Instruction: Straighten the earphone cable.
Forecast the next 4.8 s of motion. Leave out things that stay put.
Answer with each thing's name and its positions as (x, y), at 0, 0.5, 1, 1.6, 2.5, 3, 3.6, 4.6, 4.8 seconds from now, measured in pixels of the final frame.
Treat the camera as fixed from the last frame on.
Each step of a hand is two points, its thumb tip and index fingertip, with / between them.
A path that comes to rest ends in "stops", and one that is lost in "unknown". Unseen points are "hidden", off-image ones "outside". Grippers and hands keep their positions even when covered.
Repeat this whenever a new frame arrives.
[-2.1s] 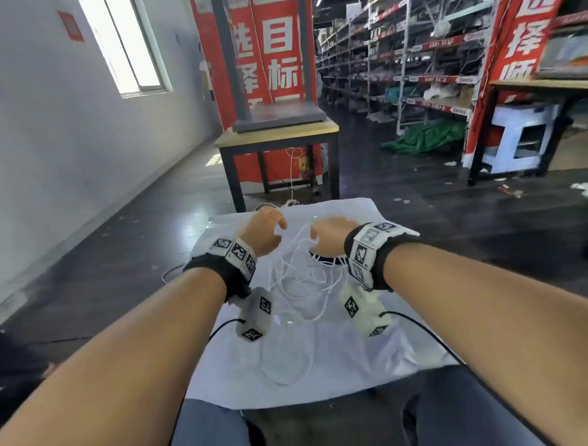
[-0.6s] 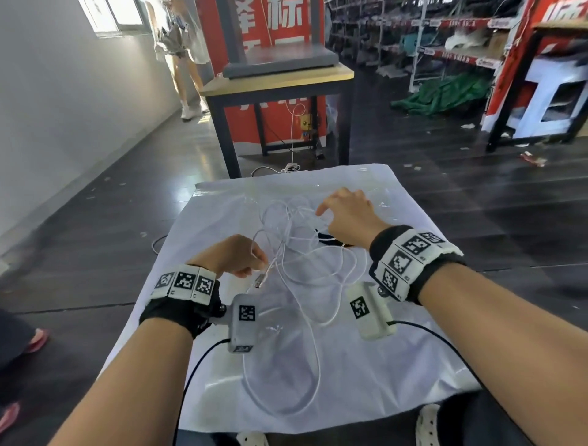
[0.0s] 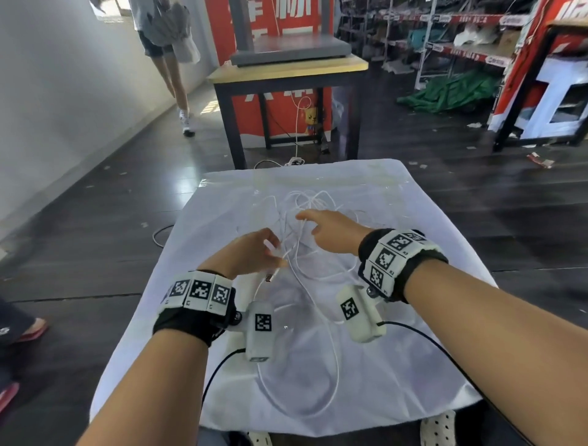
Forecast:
white earphone cable: (299, 248) (293, 234) (293, 233) (301, 251) (302, 237) (319, 229) (321, 226) (287, 256) (289, 253)
left hand: (283, 261)/(278, 248) (240, 231)/(254, 225) (269, 247)/(268, 234) (293, 224)/(286, 238) (277, 209)/(279, 197) (239, 213)/(222, 224) (276, 201)/(286, 210) (239, 218)/(246, 202) (238, 219)/(249, 204)
right hand: (320, 233)/(294, 219) (307, 251)/(305, 241) (311, 223)/(314, 208) (333, 246)/(311, 264) (307, 198)/(303, 186) (363, 178)/(359, 176) (342, 165)/(344, 141) (308, 236)/(295, 220) (309, 228)/(310, 231)

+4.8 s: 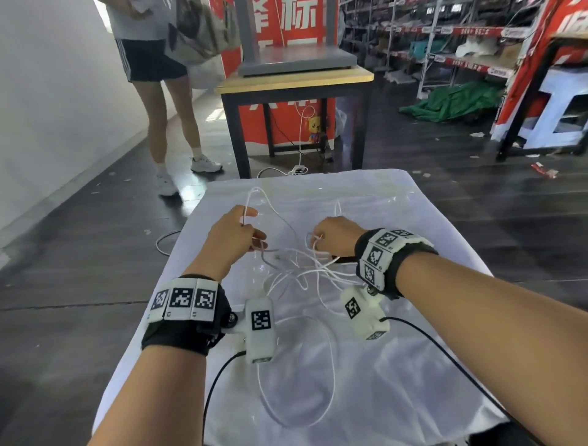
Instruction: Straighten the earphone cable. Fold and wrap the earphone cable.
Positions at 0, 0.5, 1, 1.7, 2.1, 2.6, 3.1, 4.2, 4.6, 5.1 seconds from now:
white earphone cable: (296, 265) (321, 225) (322, 245) (312, 243) (320, 251) (313, 252) (316, 257) (323, 263) (332, 262) (345, 257)
left hand: (245, 230)/(256, 214) (216, 229)/(228, 199) (314, 222)/(316, 228) (244, 201)/(256, 198) (300, 195)/(296, 178) (250, 200)/(264, 197) (324, 200)/(321, 181) (304, 219)/(304, 212) (306, 256)/(315, 250) (321, 236)/(324, 219)
right hand: (316, 239)/(317, 242) (392, 156)/(376, 149) (325, 184)/(301, 174) (338, 209)/(348, 224) (352, 166)/(341, 191) (375, 175)/(363, 198) (339, 178)/(331, 186) (379, 167)/(364, 194) (390, 180)/(371, 173) (424, 176)/(400, 155)

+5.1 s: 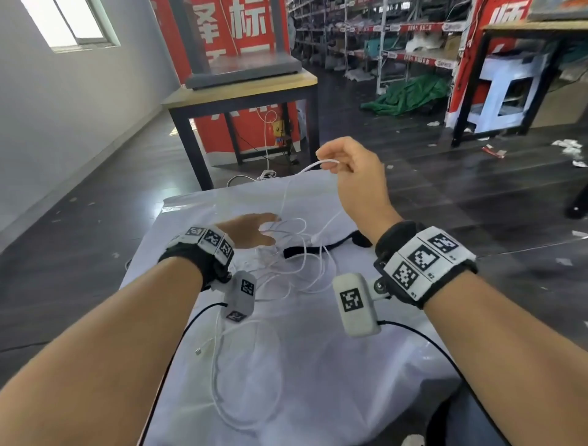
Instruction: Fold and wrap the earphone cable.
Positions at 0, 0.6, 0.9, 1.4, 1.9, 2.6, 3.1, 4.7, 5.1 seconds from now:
white earphone cable: (292, 257) (283, 259) (290, 259) (293, 267) (297, 265) (293, 264) (296, 265) (271, 268) (274, 254)
left hand: (272, 240)/(275, 222) (239, 187)/(250, 186) (262, 188)/(274, 189) (286, 192)/(308, 200) (302, 221)/(307, 200) (282, 255)/(286, 247) (294, 230)/(301, 231) (223, 182)/(235, 180) (266, 229)/(267, 239)
right hand: (348, 173)/(321, 157) (329, 197)/(313, 183) (306, 201)/(300, 197) (287, 213)/(280, 215) (318, 198)/(315, 204) (370, 190)/(368, 186) (315, 194)/(311, 201) (250, 243)/(252, 222) (275, 165)/(267, 194)

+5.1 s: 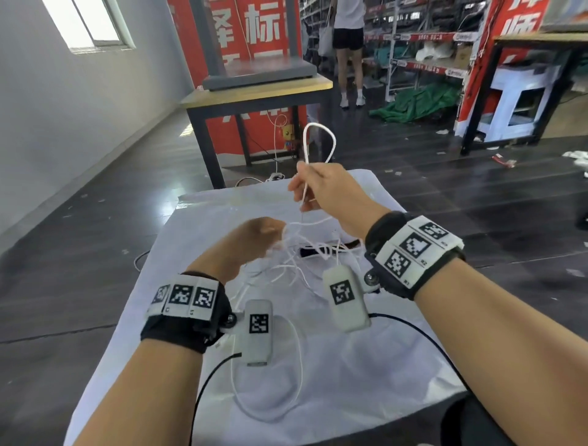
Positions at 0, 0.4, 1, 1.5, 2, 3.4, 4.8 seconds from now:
white earphone cable: (296, 250) (301, 242) (292, 246) (296, 256) (283, 252) (300, 256) (310, 254)
left hand: (287, 226)/(288, 236) (286, 191)/(296, 209) (218, 225)/(217, 224) (282, 174)/(292, 166) (239, 177)/(246, 163) (254, 183)/(256, 185) (274, 175)/(288, 177)
right hand: (300, 163)/(292, 191) (324, 153)/(312, 176) (362, 139)/(340, 156) (273, 208)/(275, 231) (331, 201)/(340, 187) (298, 212)/(289, 225) (312, 209)/(309, 228)

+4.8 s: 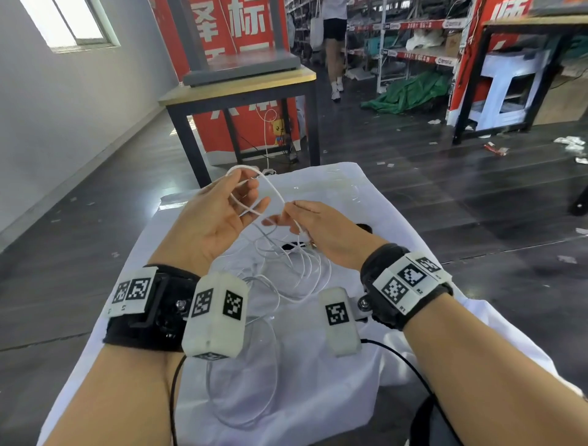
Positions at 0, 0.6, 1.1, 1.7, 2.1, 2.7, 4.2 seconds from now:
white earphone cable: (285, 253) (279, 264) (287, 264) (285, 235) (280, 245) (268, 240) (266, 261)
left hand: (243, 172)/(259, 173) (242, 181)/(251, 179) (274, 246)/(284, 238) (231, 174)/(237, 155) (222, 258)/(257, 280) (205, 209)/(214, 174) (277, 212)/(281, 222)
right hand: (285, 205)/(283, 225) (281, 218)/(270, 233) (360, 175)/(359, 175) (371, 181)/(364, 179) (375, 177)/(367, 177) (351, 177)/(341, 179) (297, 227)/(288, 244)

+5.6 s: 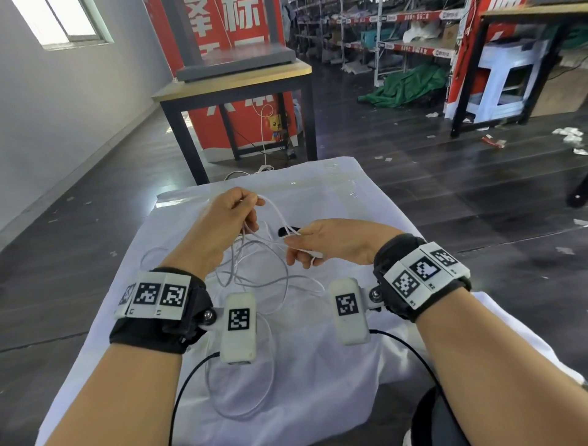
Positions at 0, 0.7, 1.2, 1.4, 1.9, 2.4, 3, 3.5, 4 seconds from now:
white earphone cable: (259, 257) (248, 257) (264, 254) (265, 252) (268, 243) (264, 232) (265, 234) (260, 236) (264, 233)
left hand: (251, 195)/(264, 203) (243, 184)/(257, 184) (246, 241)/(252, 234) (257, 239)/(261, 234) (238, 209)/(252, 193) (208, 193)/(229, 185) (223, 176)/(222, 170) (248, 177)/(252, 167) (246, 163)/(258, 155)
right hand: (283, 239)/(288, 264) (276, 220)/(288, 246) (331, 173)/(330, 190) (344, 173)/(337, 189) (340, 174)/(333, 191) (367, 168)/(358, 181) (319, 170)/(320, 193) (283, 205)/(287, 229) (278, 208)/(277, 235)

